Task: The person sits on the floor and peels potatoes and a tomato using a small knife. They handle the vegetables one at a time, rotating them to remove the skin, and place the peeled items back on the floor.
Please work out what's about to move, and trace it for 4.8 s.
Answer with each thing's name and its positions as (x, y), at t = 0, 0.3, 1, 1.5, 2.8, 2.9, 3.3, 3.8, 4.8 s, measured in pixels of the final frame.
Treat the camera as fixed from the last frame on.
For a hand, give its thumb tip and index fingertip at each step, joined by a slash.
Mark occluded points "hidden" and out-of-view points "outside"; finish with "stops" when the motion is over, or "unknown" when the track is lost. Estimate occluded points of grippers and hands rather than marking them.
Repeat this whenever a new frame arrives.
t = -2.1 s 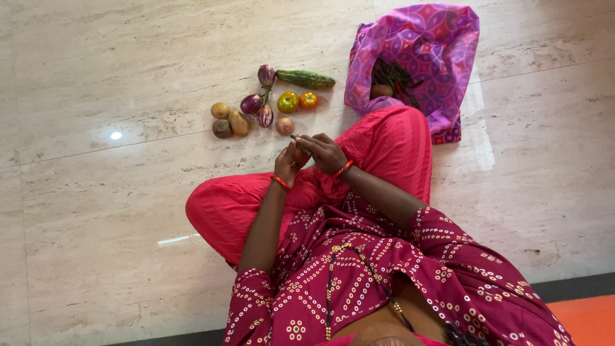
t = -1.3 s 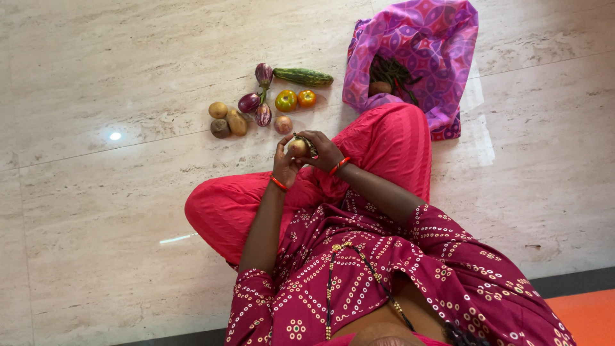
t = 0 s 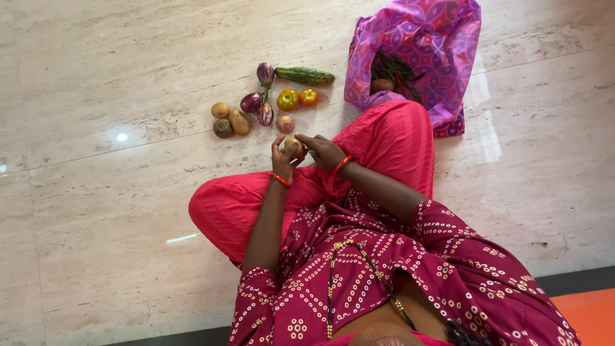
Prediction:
left hand: (295, 144)/(283, 135) (292, 142)/(288, 141) (275, 140)/(294, 139) (270, 139)/(288, 132) (284, 141)/(293, 138) (282, 140)/(292, 136) (283, 145)/(287, 130) (280, 145)/(291, 133) (289, 145)/(291, 140)
right hand: (311, 153)/(298, 133) (311, 154)/(300, 132) (298, 156)/(298, 127) (307, 139)/(306, 128) (306, 147)/(297, 134) (305, 145)/(298, 132) (308, 139)/(302, 127) (310, 137)/(303, 133) (302, 154)/(293, 139)

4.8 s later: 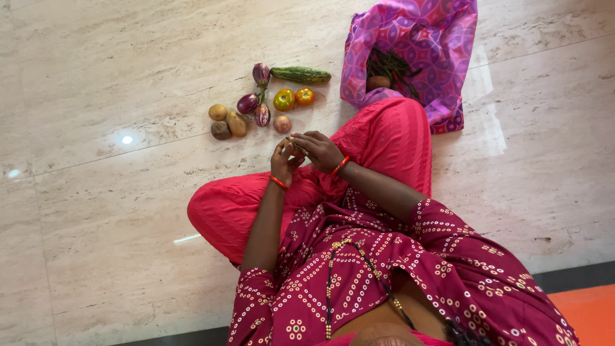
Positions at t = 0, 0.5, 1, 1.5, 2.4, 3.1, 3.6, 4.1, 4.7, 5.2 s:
small bunch of green chilies: (298, 144) (308, 132) (310, 133) (299, 145) (304, 140) (306, 133) (298, 143) (305, 136) stops
left hand: (289, 143)/(291, 138) (282, 145)/(288, 134) (280, 142)/(296, 137) (282, 141)/(289, 143) (282, 144)/(288, 137) (278, 143)/(290, 133) (294, 147)/(288, 140) (298, 153)/(293, 134) (272, 145)/(282, 135) (274, 142)/(281, 135)
right hand: (302, 153)/(292, 138) (309, 134)/(303, 125) (309, 135)/(304, 129) (301, 151)/(293, 136) (298, 156)/(298, 130) (307, 136)/(303, 127) (303, 149)/(294, 136) (307, 138)/(301, 130) stops

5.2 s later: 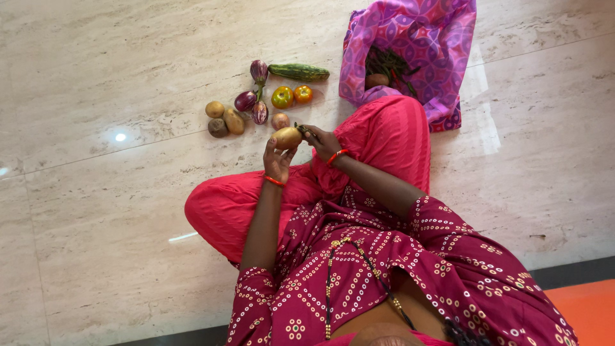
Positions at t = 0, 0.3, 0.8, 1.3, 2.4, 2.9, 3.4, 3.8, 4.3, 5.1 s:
pale yellow potato: (286, 138) (289, 146) (286, 141) (289, 137) (293, 143) (290, 138) (288, 142) (292, 145) stops
small bunch of green chilies: (303, 131) (298, 141) (300, 135) (305, 130) (304, 132) (305, 133) (298, 136) (298, 139) (299, 133) (293, 142)
left hand: (272, 140)/(279, 133) (289, 143)/(279, 138) (270, 141)/(283, 133) (270, 140)/(285, 130) (276, 140)/(294, 135) (277, 140)/(288, 134) (285, 143)/(274, 134) (294, 146)/(279, 133) (269, 144)/(287, 133) (285, 144)/(291, 139)
right hand: (306, 134)/(303, 126) (305, 147)/(296, 133) (302, 143)/(296, 124) (307, 137)/(303, 124) (305, 137)/(301, 126) (305, 138)/(302, 122) (303, 142)/(297, 129) (301, 146)/(293, 132) (305, 136)/(299, 128) (300, 155)/(291, 138)

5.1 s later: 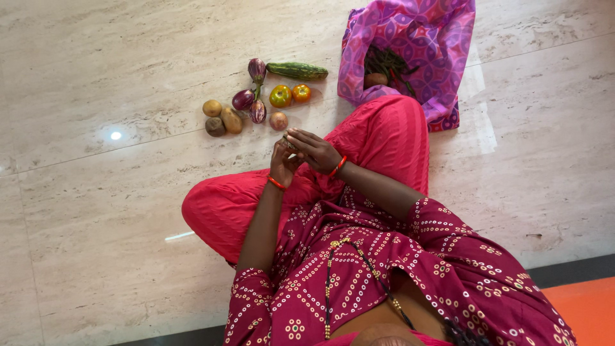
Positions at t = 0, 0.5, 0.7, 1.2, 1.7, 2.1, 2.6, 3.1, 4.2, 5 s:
small bunch of green chilies: (291, 141) (301, 136) (304, 134) (302, 133) (305, 130) (303, 131) (299, 134) (306, 133) (309, 134) hidden
left hand: (283, 143)/(289, 139) (297, 149)/(299, 137) (291, 149)/(290, 129) (269, 140)/(291, 132) (286, 142)/(298, 135) (289, 141)/(301, 142) (271, 143)/(291, 134) (273, 147)/(284, 128) (303, 151)/(308, 142) (289, 144)/(306, 147)
right hand: (298, 154)/(289, 137) (304, 144)/(296, 139) (307, 135)/(298, 128) (299, 152)/(299, 123) (307, 131)/(300, 124) (302, 147)/(292, 138) (303, 141)/(297, 126) (300, 155)/(300, 125) (306, 134)/(299, 131) (302, 147)/(295, 139)

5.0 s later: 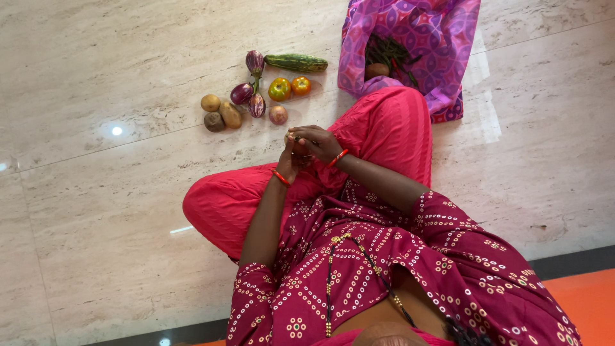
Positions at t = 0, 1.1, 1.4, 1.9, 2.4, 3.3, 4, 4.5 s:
pale yellow potato: (300, 146) (286, 135) (292, 135) (297, 134) (297, 136) (293, 146) (290, 142) (287, 140)
small bunch of green chilies: hidden (304, 127) (309, 123) (308, 119) (305, 122) (290, 140) (301, 133) (300, 134)
left hand: (288, 138)/(305, 141) (272, 137)/(290, 128) (276, 140)/(291, 130) (287, 143)/(291, 130) (289, 143)/(290, 127) (279, 138)/(298, 136) (273, 142)/(288, 134) (274, 140)/(286, 134)
right hand: (301, 141)/(293, 133) (298, 138)/(296, 122) (303, 129)/(300, 120) (308, 116)/(304, 124) (309, 121)/(302, 121) (298, 150)/(288, 135) (304, 137)/(296, 124) (306, 139)/(297, 125)

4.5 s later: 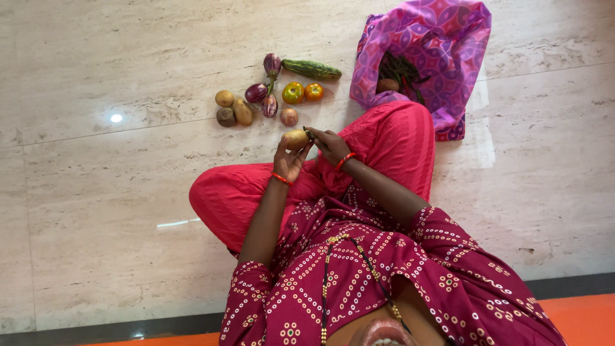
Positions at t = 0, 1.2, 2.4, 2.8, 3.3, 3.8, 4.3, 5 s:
pale yellow potato: (296, 139) (297, 142) (302, 139) (304, 140) (303, 137) (299, 133) (312, 143) (290, 133)
left hand: (284, 138)/(295, 134) (281, 138)/(302, 137) (301, 135)/(293, 134) (309, 138)/(298, 133) (296, 135)/(299, 128) (297, 134)/(290, 128) (307, 148)/(306, 127) (295, 146)/(277, 127)
right hand: (315, 141)/(308, 126) (314, 140)/(307, 126) (317, 142)/(309, 127) (322, 141)/(308, 132) (318, 137)/(311, 121) (320, 143)/(307, 129) (323, 134)/(313, 123) (320, 151)/(303, 143)

